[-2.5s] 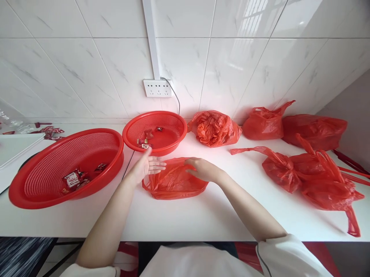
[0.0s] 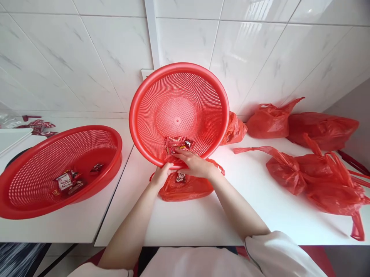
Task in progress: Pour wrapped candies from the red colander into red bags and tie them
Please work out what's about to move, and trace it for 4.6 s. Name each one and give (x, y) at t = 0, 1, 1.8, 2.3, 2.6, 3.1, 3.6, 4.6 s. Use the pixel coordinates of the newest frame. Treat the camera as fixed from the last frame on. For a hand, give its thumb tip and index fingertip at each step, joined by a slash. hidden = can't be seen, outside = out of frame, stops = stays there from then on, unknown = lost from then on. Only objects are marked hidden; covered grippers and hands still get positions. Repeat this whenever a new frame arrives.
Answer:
small round red colander: (179, 116) hidden (165, 113) (178, 116) (174, 116) (175, 117) (178, 120) (189, 120)
red and white patterned candy packet: (174, 144) (174, 144) (174, 144) (174, 144) (174, 144) (174, 144) (174, 144) (181, 147)
dark red wrapped candy: (188, 143) (188, 143) (188, 143) (188, 143) (188, 143) (188, 143) (186, 156) (193, 191)
right hand: (179, 172)/(172, 154) (177, 164)/(173, 152) (185, 162)/(182, 164) (182, 158)/(181, 148) (185, 162)/(179, 158) (187, 157)/(184, 156) (184, 171)/(183, 156) (181, 159)/(180, 144)

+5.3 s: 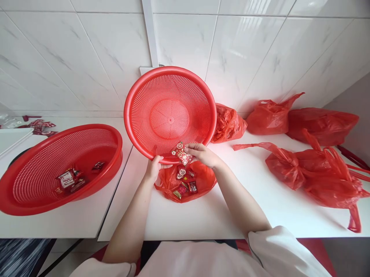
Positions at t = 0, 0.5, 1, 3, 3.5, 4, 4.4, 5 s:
small round red colander: (170, 115) (160, 114) (161, 117) (158, 127) stops
large red colander: (60, 169) (60, 169) (60, 169) (12, 215) (56, 169) (54, 163) stops
red plastic bag: (186, 183) (186, 183) (186, 183) (186, 183) (186, 183) (186, 183) (189, 182) (201, 196)
red and white patterned candy packet: (182, 155) (184, 168) (178, 174) (178, 174) (178, 174) (178, 174) (178, 174) hidden
right hand: (184, 150)/(179, 151) (181, 161)/(179, 157) (194, 150)/(190, 138) (121, 191)/(124, 170) (103, 178)/(102, 163) (160, 184)/(154, 177) (216, 166)/(217, 165) (231, 114)/(230, 110)

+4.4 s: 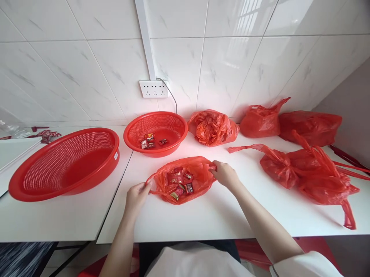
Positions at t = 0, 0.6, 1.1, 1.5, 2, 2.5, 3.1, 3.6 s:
red plastic bag: (182, 180) (174, 170) (173, 169) (170, 166) (168, 164) (176, 161) (175, 165) (178, 163)
left hand: (152, 183)/(151, 192) (161, 141)/(155, 112) (180, 133)/(183, 142) (171, 137)/(182, 146) (164, 133)/(176, 133) (179, 144)/(182, 153) (161, 144)/(170, 136) (157, 148)/(164, 146)
right hand: (211, 168)/(212, 167) (211, 117)/(211, 114) (190, 134)/(181, 125) (197, 132)/(194, 133) (191, 150)/(197, 150) (184, 138)/(173, 136) (189, 139)/(182, 139) (198, 145)/(194, 150)

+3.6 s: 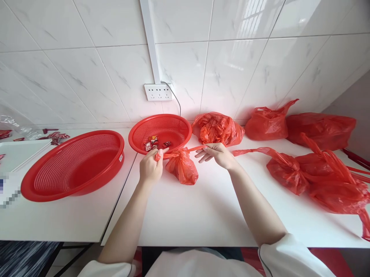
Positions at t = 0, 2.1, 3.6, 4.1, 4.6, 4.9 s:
red plastic bag: (183, 167) (283, 143) (311, 180) stops
bundle of red plastic bags: (218, 129) (218, 129) (218, 123) (216, 119) (212, 127) (214, 131)
left hand: (162, 151)/(169, 148) (173, 174)/(174, 177) (173, 174)/(173, 178) (172, 173)/(174, 177) (192, 163)/(184, 144) (198, 134)/(198, 136)
right hand: (203, 148)/(198, 153) (294, 150)/(291, 149) (246, 121)/(237, 115) (240, 122)/(235, 118) (212, 139)/(208, 145) (210, 139)/(208, 138)

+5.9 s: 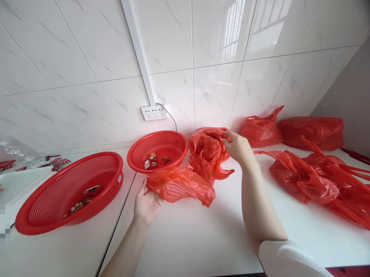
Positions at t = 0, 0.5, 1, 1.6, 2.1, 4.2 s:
red plastic bag: (181, 185) (185, 217) (182, 216) (183, 197) (168, 213) (181, 206)
crumpled red plastic bag: (209, 169) (211, 169) (223, 176) stops
left hand: (150, 180)/(156, 174) (156, 202)/(149, 194) (187, 228)/(181, 203) (154, 212)/(154, 198) (196, 223)/(199, 232) (171, 206)/(170, 209)
right hand: (224, 138)/(220, 133) (202, 186)/(197, 175) (198, 225)/(189, 202) (231, 188)/(223, 183) (205, 184)/(201, 181) (199, 195)/(200, 198)

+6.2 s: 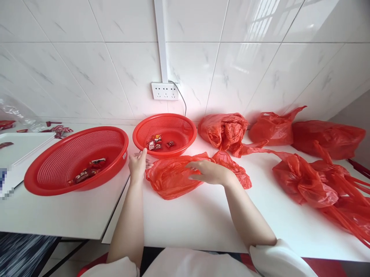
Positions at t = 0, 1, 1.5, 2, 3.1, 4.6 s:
small round red colander: (165, 135) (166, 110) (177, 116) (165, 116) stops
red candy with white lettering: hidden (177, 148) (183, 161) (181, 163) (170, 182) (170, 182)
shiny red and gold candy packet: hidden (172, 139) (172, 139) (172, 139) (172, 139) (192, 150)
left hand: (153, 149)/(162, 158) (161, 157)/(160, 149) (167, 159)/(168, 155) (161, 156)/(162, 153) (161, 157)/(160, 149) (161, 157)/(161, 154)
right hand: (190, 176)/(185, 169) (187, 161)/(181, 156) (186, 163)/(179, 158) (181, 166)/(182, 168) (186, 177)/(185, 174) (191, 149)/(190, 151)

